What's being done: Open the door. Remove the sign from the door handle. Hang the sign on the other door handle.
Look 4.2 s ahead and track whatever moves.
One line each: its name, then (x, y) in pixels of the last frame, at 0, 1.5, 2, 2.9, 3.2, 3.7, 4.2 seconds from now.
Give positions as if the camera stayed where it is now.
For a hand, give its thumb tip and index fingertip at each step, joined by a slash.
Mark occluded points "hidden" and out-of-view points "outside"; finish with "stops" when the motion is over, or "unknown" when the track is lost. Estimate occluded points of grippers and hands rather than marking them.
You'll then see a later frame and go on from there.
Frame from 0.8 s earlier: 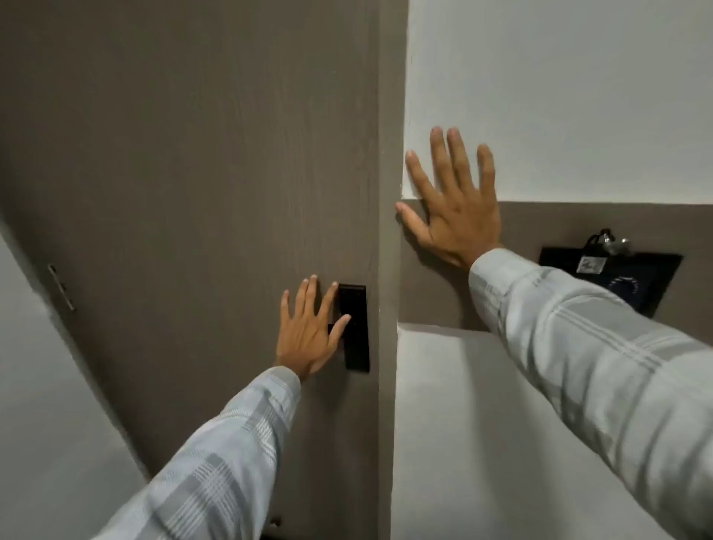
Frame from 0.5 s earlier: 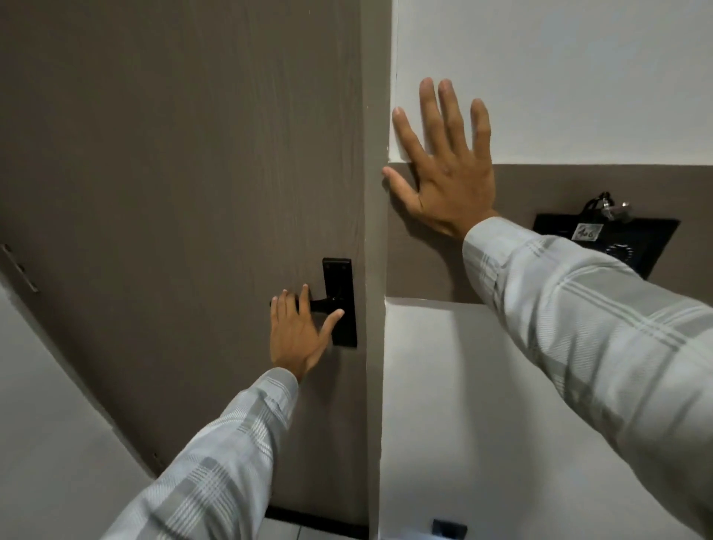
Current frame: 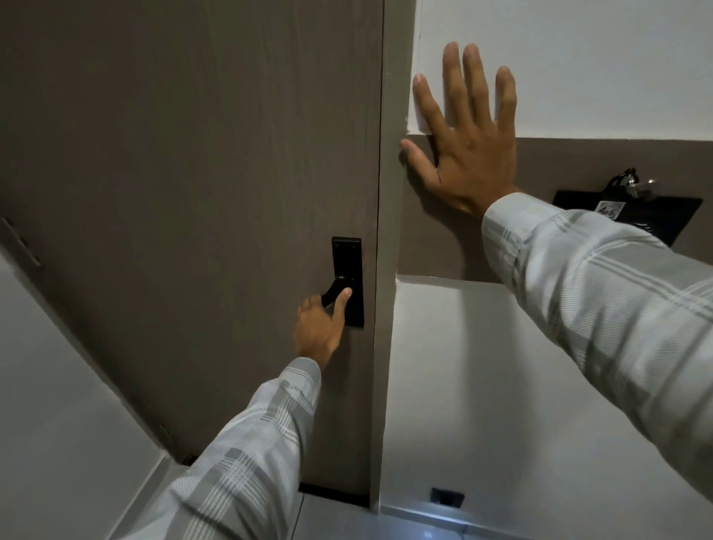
brown wooden door with black handle: (217, 217) (199, 273) (155, 322) hidden hidden hidden outside
white do-not-disturb hanger sign: hidden (306, 371) (315, 400) outside outside outside outside
left hand: (346, 290)/(324, 302) (289, 399)/(246, 342) (281, 458)/(223, 402) outside outside outside (693, 470)/(669, 426)
right hand: (406, 137)/(425, 70) (285, 386)/(290, 346) (290, 376)/(299, 382) outside outside outside outside/(712, 427)

